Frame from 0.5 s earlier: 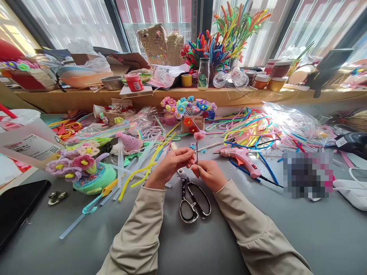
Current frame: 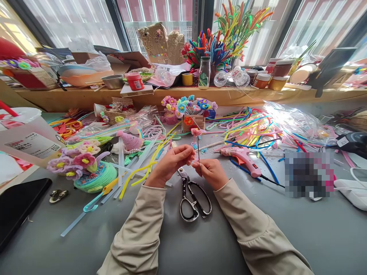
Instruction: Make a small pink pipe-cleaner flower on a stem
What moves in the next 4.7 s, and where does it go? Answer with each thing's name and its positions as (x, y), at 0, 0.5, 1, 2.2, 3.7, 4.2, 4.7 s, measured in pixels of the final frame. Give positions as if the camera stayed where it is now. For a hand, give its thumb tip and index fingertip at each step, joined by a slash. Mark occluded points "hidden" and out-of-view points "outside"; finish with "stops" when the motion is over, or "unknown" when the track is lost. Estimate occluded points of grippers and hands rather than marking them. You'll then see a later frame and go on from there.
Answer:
pink pipe-cleaner flower on a thin stem: (197, 137) (200, 138) (200, 139) (198, 158) hidden (195, 161) (196, 165)
left hand: (192, 150)/(194, 155) (193, 152)/(194, 159) (194, 153)/(194, 160) (193, 149)/(191, 149) (194, 149)/(194, 150) (196, 157)/(191, 162) (198, 160)/(192, 165)
right hand: (192, 162)/(202, 177) (192, 164)/(199, 178) (192, 164)/(198, 179) (198, 155)/(194, 162) unknown

